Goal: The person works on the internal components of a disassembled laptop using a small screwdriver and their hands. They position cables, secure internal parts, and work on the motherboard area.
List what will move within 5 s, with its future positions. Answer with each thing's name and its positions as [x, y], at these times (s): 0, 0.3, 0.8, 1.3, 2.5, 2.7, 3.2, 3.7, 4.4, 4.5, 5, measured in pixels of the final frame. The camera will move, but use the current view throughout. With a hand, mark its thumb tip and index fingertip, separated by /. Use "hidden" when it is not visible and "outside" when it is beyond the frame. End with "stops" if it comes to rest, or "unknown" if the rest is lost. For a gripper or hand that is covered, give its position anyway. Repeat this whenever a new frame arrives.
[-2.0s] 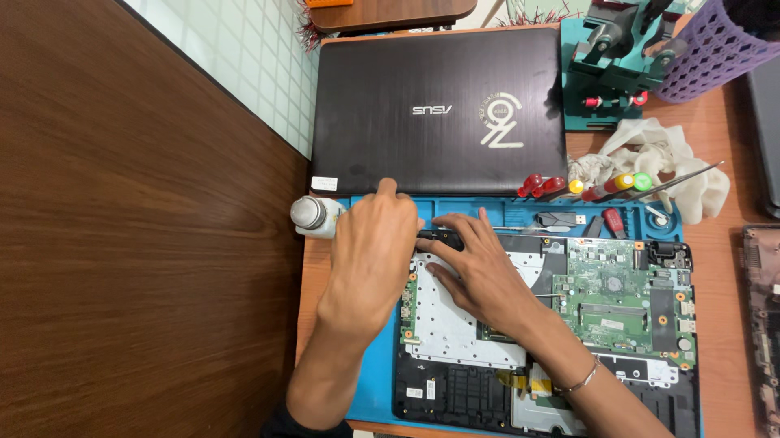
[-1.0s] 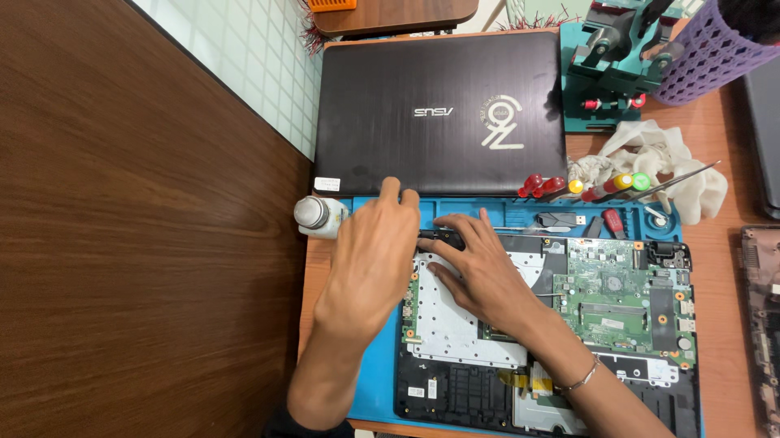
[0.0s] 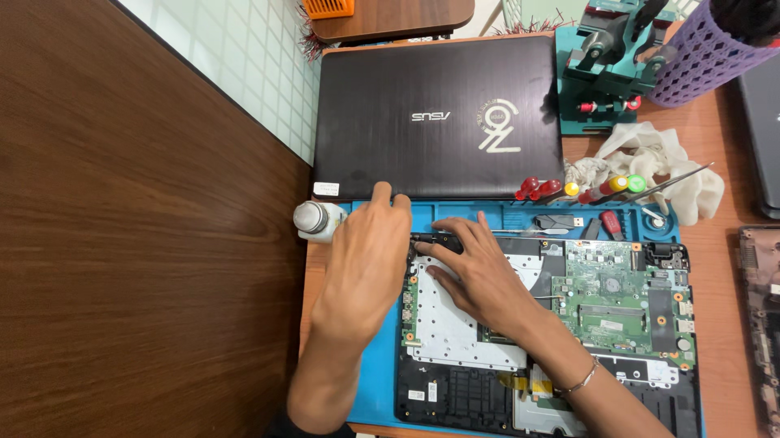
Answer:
small yellow-green screwdriver: hidden hidden hidden hidden hidden hidden [400, 238] [360, 246] [359, 253] stops
left hand: [387, 232]/[390, 222] [391, 234]/[392, 222] [389, 233]/[390, 220] [405, 224]/[388, 234] [401, 240]/[390, 229] [407, 224]/[386, 232] [400, 226]/[375, 239] [345, 224]/[340, 236] [362, 228]/[356, 232] [361, 227]/[353, 232] [346, 228]/[338, 232]
right hand: [432, 274]/[419, 248] [431, 275]/[418, 248] [430, 274]/[417, 248] [433, 274]/[418, 248] [433, 276]/[420, 250] [432, 276]/[419, 249] [432, 277]/[419, 249] [417, 284]/[405, 252] [386, 288]/[377, 259] [385, 288]/[378, 260] [395, 292]/[388, 254]

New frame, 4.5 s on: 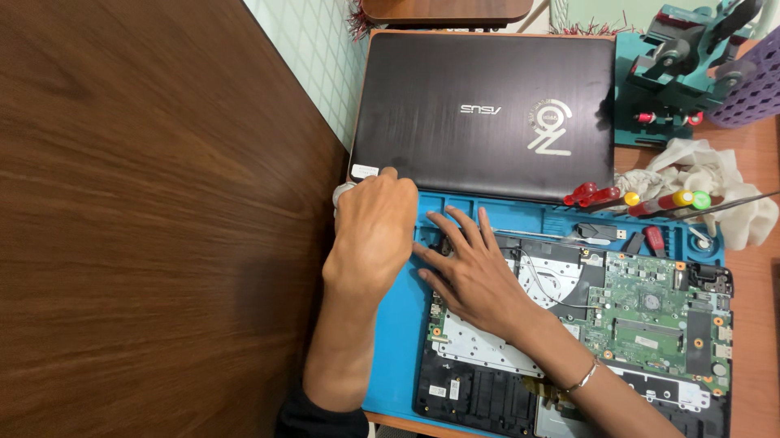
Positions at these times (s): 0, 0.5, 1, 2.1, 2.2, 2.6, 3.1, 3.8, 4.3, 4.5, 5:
small yellow-green screwdriver: [406, 236] [405, 241] hidden [673, 277] [687, 274] hidden hidden hidden hidden hidden hidden
left hand: [405, 211]/[398, 215] [396, 209]/[388, 212] [464, 230]/[441, 221] [691, 286]/[664, 268] [708, 283]/[678, 266] [756, 291]/[742, 272] [773, 289]/[766, 270] [759, 306]/outside [737, 301]/[743, 299] [754, 301]/outside [743, 316]/outside
right hand: [421, 275]/[415, 247] [432, 280]/[427, 242] [533, 292]/[541, 240] [697, 324]/[723, 288] [697, 328]/[719, 290] [705, 331]/[729, 263] [703, 330]/[722, 273] [714, 332]/[733, 286] [711, 327]/[737, 313] [715, 327]/[736, 304] [728, 329]/[749, 286]

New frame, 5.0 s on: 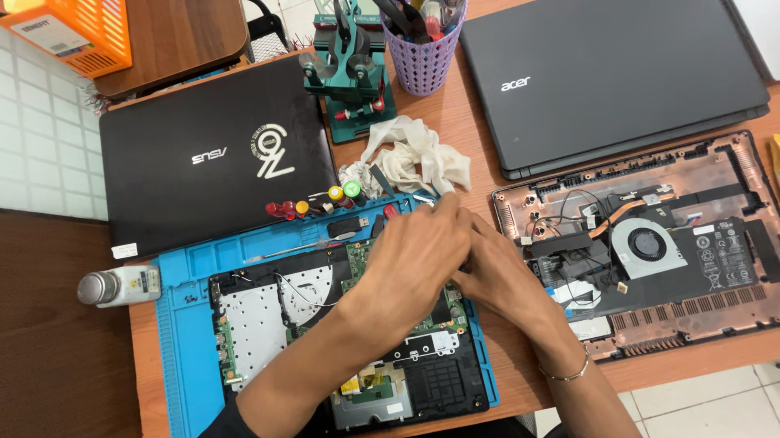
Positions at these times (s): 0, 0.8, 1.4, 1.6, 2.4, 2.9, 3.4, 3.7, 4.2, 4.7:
left hand: [429, 260]/[444, 226] [414, 268]/[434, 234] [417, 260]/[435, 227] [423, 243]/[430, 226] [414, 258]/[432, 228] [437, 241]/[441, 224] [420, 255]/[420, 238] [423, 248]/[433, 227] [427, 244]/[434, 228] [413, 261]/[431, 233]
right hand: [445, 267]/[447, 226] [440, 270]/[447, 239] [442, 270]/[451, 244] [439, 270]/[449, 243] [444, 271]/[452, 247] [451, 271]/[451, 236] [438, 276]/[442, 231] [439, 271]/[447, 240] stops

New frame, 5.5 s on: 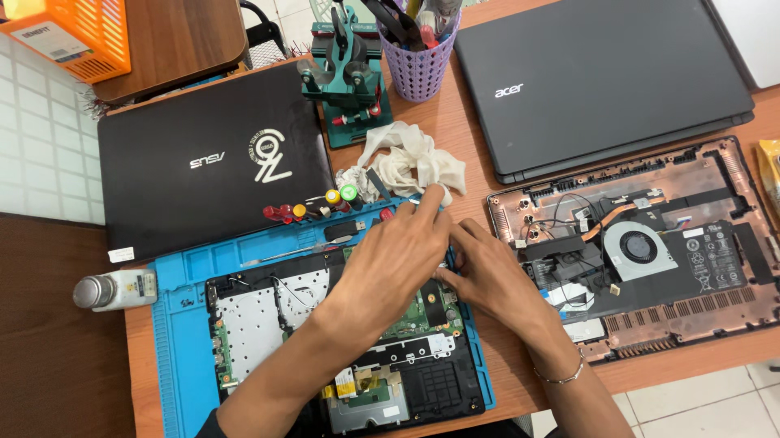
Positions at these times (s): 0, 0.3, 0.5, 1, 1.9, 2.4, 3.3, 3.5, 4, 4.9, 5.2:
small yellow-green screwdriver: hidden hidden hidden hidden hidden hidden hidden hidden hidden [139, 351] [109, 365]
left hand: [405, 254]/[420, 231] [419, 246]/[422, 237] [408, 260]/[416, 234] [399, 271]/[422, 241] [408, 265]/[415, 235] [407, 252]/[406, 235] [411, 266]/[415, 240] [401, 267]/[421, 223] [387, 255]/[398, 237] [139, 362]/[129, 354] [107, 371]/[100, 362]
right hand: [435, 276]/[443, 238] [438, 272]/[441, 236] [434, 275]/[439, 235] [438, 270]/[447, 244] [431, 275]/[434, 226] [430, 276]/[432, 223] [429, 276]/[433, 227] [428, 275]/[434, 227] [427, 276]/[432, 221] [267, 332]/[256, 291] [206, 333]/[187, 300]

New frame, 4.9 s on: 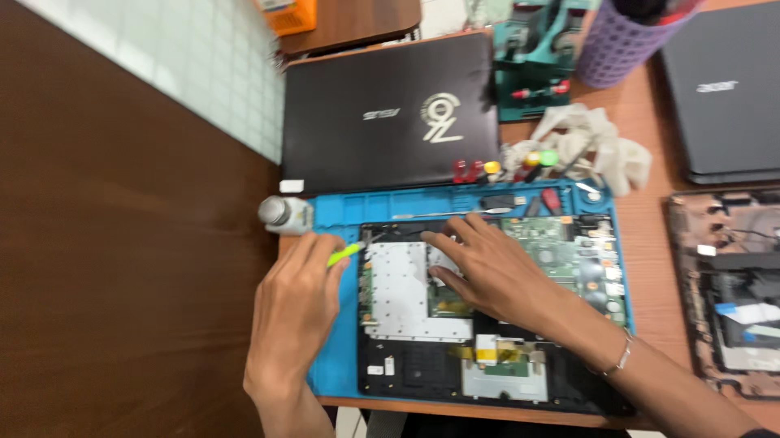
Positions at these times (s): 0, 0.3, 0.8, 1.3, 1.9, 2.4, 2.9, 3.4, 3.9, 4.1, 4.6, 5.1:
small yellow-green screwdriver: [347, 252] [304, 261] [306, 256] [315, 250] [315, 256] [307, 259] [331, 244] [328, 245] [311, 250] [307, 255] [303, 261] [379, 240]
left hand: [345, 261]/[339, 252] [302, 266]/[297, 256] [304, 262]/[299, 258] [313, 256]/[306, 251] [314, 260]/[308, 258] [304, 267]/[299, 261] [330, 248]/[324, 245] [326, 249]/[321, 247] [307, 253]/[305, 250] [304, 259]/[301, 256] [300, 266]/[296, 264] [377, 245]/[371, 241]
right hand: [435, 275]/[429, 235] [371, 262]/[360, 229] [352, 258]/[346, 235] [394, 257]/[381, 215] [361, 263]/[350, 234] [360, 255]/[349, 225] [373, 249]/[365, 208] [370, 254]/[367, 215] [361, 256]/[359, 220] [353, 266]/[347, 232] [356, 264]/[347, 231] [443, 257]/[434, 210]

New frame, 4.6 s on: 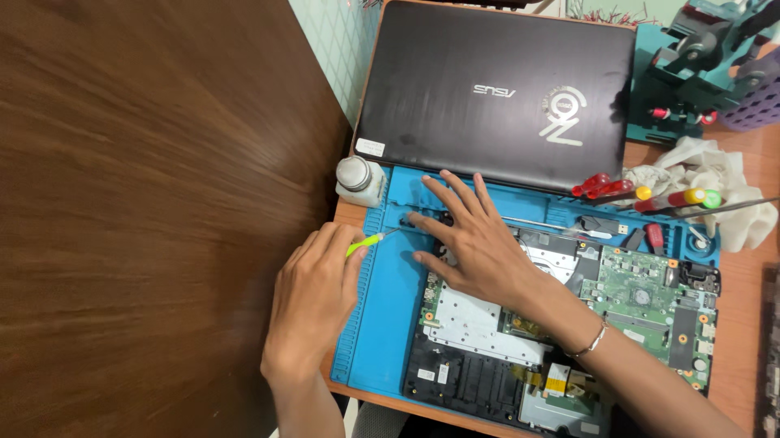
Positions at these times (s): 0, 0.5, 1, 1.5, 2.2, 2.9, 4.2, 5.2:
small yellow-green screwdriver: [367, 243] [475, 248] [717, 297] hidden hidden hidden hidden hidden
left hand: [364, 249]/[358, 244] [474, 253]/[465, 245] [717, 307]/[709, 283] outside outside [778, 324]/outside outside outside
right hand: [416, 258]/[412, 217] [527, 281]/[532, 226] [721, 338]/[765, 285] [736, 339]/[773, 295] [745, 336]/[775, 298] [746, 340]/[768, 310] [747, 340]/[763, 308] [754, 343]/[778, 313]

